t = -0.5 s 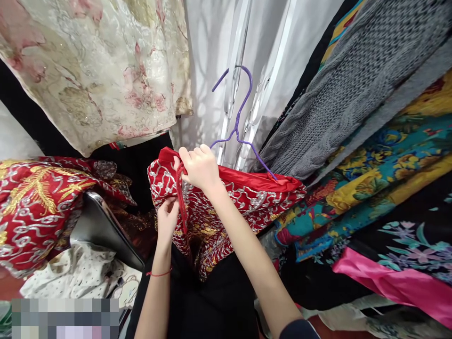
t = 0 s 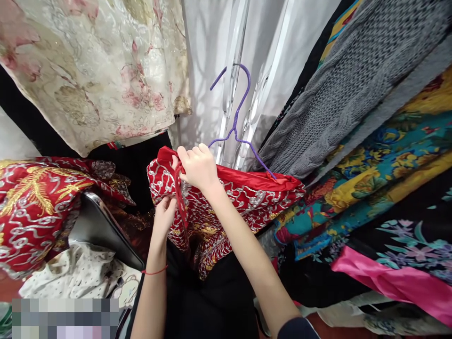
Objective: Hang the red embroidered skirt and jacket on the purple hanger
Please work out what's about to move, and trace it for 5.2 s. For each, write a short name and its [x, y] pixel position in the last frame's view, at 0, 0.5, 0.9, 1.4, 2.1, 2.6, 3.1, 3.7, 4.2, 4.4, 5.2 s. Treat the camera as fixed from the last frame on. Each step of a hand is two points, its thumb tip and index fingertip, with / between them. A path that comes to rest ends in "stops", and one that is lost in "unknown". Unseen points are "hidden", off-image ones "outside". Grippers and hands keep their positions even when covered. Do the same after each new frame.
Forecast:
red embroidered skirt: [222, 209] [223, 210] [223, 214] [220, 213] [213, 212] [209, 213] [210, 215] [211, 214] [214, 215] [212, 213] [201, 217]
left hand: [180, 197]/[180, 199] [186, 197]/[184, 195] [173, 207]/[174, 211] [165, 214]/[166, 215] [174, 221]/[173, 228] [166, 202]/[170, 202] [168, 193]/[174, 193] [173, 202]/[173, 196] [159, 197]/[165, 193] [174, 201]/[177, 202] [163, 190]/[163, 196]
right hand: [175, 158]/[181, 159] [176, 158]/[181, 158] [176, 190]/[161, 182] [173, 208]/[171, 207] [177, 178]/[172, 178] [173, 195]/[164, 190] [183, 216]/[187, 208] [165, 212]/[164, 210] [181, 204]/[179, 204] [179, 209]/[174, 211] [206, 211]/[197, 205]

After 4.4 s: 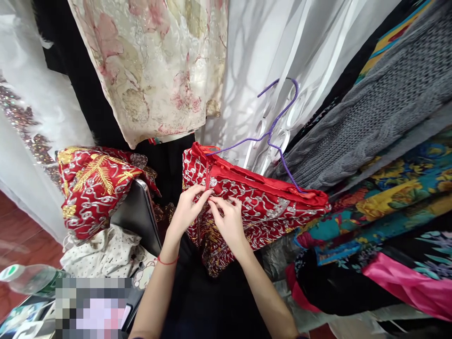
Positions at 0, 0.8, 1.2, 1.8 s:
left hand: [210, 192]/[210, 194] [201, 181]/[200, 187] [196, 190]/[193, 200] [191, 189]/[190, 198]
right hand: [212, 201]/[207, 202] [245, 203]/[238, 196] [206, 185]/[196, 180] [202, 190]/[196, 188]

